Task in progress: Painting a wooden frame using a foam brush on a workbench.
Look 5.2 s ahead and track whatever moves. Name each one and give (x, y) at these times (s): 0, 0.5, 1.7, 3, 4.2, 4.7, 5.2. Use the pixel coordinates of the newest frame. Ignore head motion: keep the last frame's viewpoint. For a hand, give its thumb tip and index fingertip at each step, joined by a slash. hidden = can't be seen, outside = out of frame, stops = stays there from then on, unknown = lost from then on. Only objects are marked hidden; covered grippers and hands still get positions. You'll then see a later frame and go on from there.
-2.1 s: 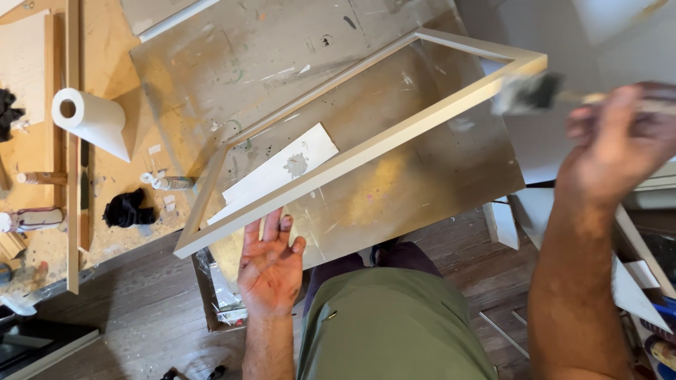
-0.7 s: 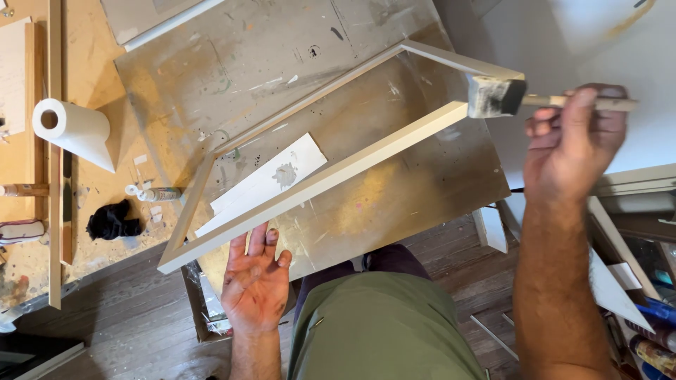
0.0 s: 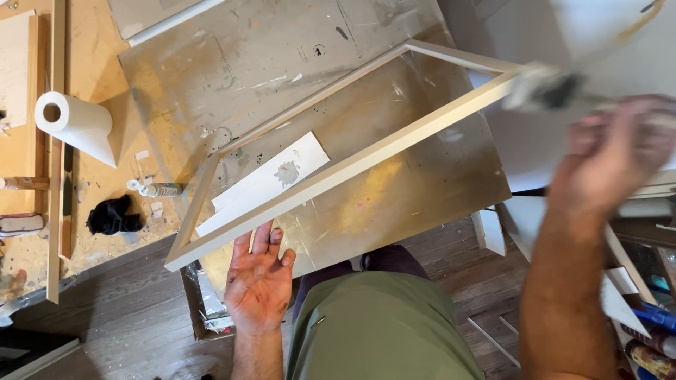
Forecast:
rectangular wooden frame: (349, 167) (349, 168) (354, 177) (341, 213) (281, 243) (227, 208) (221, 216)
foam brush with wooden handle: (581, 94) (609, 80) (490, 160) (350, 233) (508, 169) (265, 171) (285, 173)
left hand: (261, 268)/(250, 235) (259, 269)/(247, 238) (265, 277)/(256, 244) (219, 233)/(229, 216) (257, 282)/(253, 271) (221, 273)/(235, 227) (217, 285)/(227, 267)
right hand: (628, 104)/(622, 109) (652, 98)/(650, 106) (503, 166)/(500, 183) (369, 236)/(369, 243) (538, 190)/(528, 199) (267, 171)/(278, 165) (280, 173)/(284, 169)

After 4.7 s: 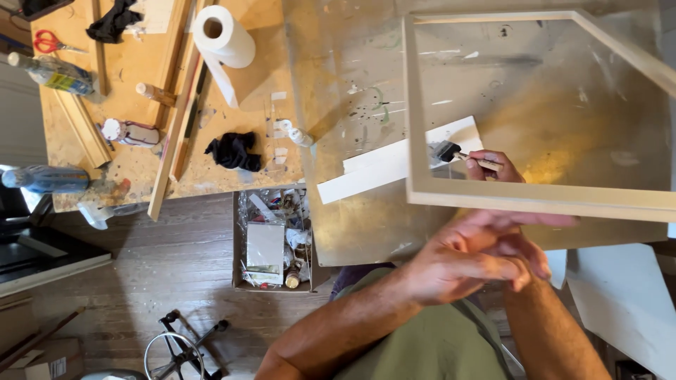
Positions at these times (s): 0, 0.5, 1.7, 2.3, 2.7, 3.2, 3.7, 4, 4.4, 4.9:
rectangular wooden frame: (549, 201) (548, 208) (645, 214) (652, 204) (653, 211) (643, 212) (632, 218) (623, 223) (639, 233) (658, 235)
foam brush with wooden handle: (465, 157) (464, 162) outside (621, 256) (565, 265) (586, 277) (594, 293) (556, 288) (556, 290) (611, 306)
left hand: (519, 267)/(553, 223) (524, 280)/(549, 266) (493, 257)/(522, 222) (487, 245)/(504, 223) (495, 259)/(529, 232) (510, 262)/(550, 229) (515, 263)/(552, 237) (520, 256)/(557, 251) (512, 257)/(561, 248) (499, 274)/(540, 249)
right hand: (473, 158)/(478, 154) (460, 161)/(461, 157) outside outside (615, 288)/(617, 284) (640, 296)/(648, 299) (667, 327)/(668, 319) (595, 307)/(600, 301) (589, 312)/(596, 307) unknown

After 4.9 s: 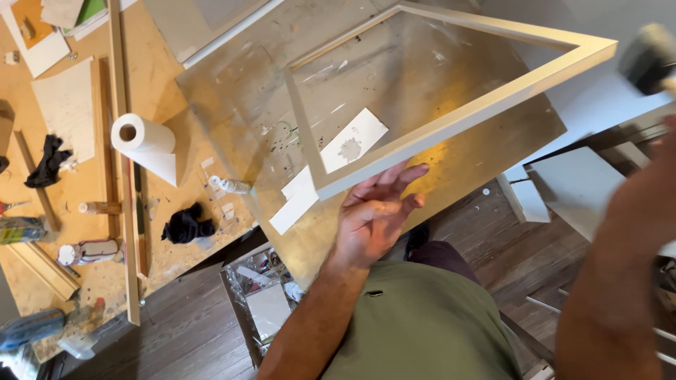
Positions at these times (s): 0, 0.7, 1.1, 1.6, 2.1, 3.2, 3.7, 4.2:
rectangular wooden frame: (465, 118) (456, 118) (450, 119) (444, 121) (444, 119) (443, 117) (447, 117) (448, 118)
foam brush with wooden handle: (449, 181) (508, 168) (605, 103) (664, 72) outside outside (622, 108) (641, 97)
left hand: (394, 208)/(399, 169) (386, 210)/(375, 170) (381, 208)/(375, 166) (376, 211)/(372, 169) (372, 215)/(365, 160) (361, 218)/(357, 167) stops

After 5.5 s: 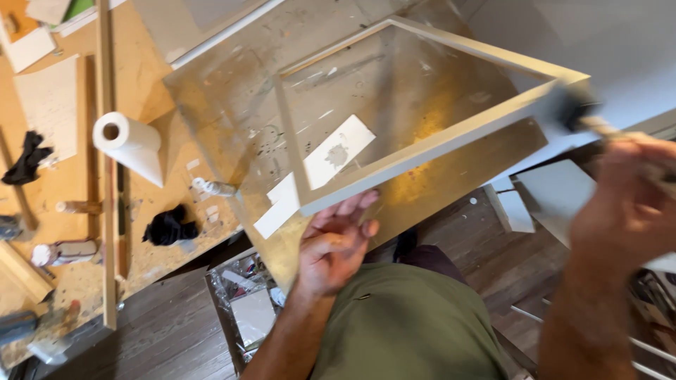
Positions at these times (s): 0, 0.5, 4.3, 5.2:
rectangular wooden frame: (438, 145) (447, 148) (384, 120) (352, 97)
foam brush with wooden handle: (597, 125) (457, 195) hidden (350, 147)
left hand: (350, 238)/(335, 201) (357, 246)/(354, 206) (356, 170)/(349, 172) (293, 175)/(288, 138)
right hand: (607, 152)/(607, 156) (482, 206)/(489, 219) unknown

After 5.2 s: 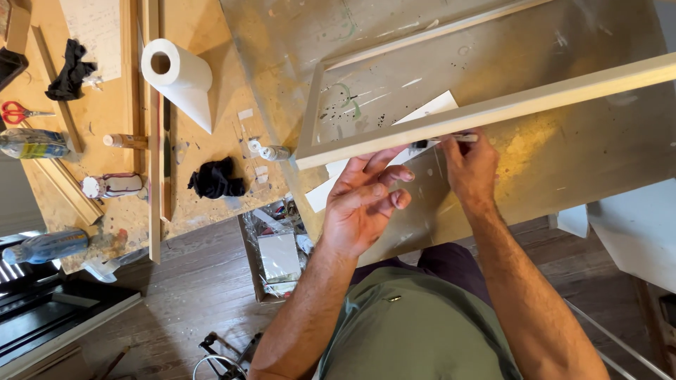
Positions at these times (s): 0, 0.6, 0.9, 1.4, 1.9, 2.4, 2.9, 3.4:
rectangular wooden frame: (486, 113) (504, 116) (527, 115) (513, 121) (511, 122) (495, 135) (491, 142) (484, 140)
foam brush with wooden handle: (435, 140) (496, 172) (610, 145) (599, 134) (562, 153) (446, 194) (378, 219) (436, 207)
left hand: (381, 193)/(384, 145) (388, 202)/(383, 161) (395, 204)/(401, 169) (396, 205)/(401, 173) (397, 206)/(400, 172) (402, 211)/(407, 180) (409, 223)/(417, 187) (413, 216)/(427, 177)
right hand: (447, 135)/(455, 134) (521, 166)/(526, 163) (666, 151)/(667, 153) (646, 138)/(648, 144) (596, 158)/(595, 161) (481, 195)/(483, 196) (417, 219)/(417, 214) (461, 216)/(465, 215)

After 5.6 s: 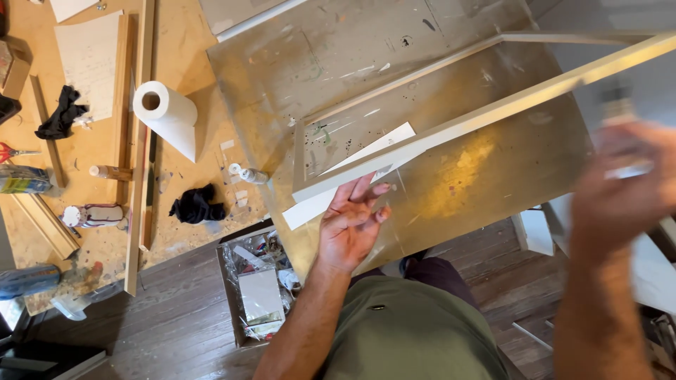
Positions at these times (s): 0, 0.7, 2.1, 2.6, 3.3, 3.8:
foam brush with wooden handle: hidden (523, 140) (465, 152) (516, 140) (592, 122) (621, 112)
left hand: (366, 214)/(360, 179) (361, 211)/(358, 176) (362, 223)/(358, 179) (354, 219)/(359, 183) (363, 218)/(360, 188) (379, 213)/(376, 181)

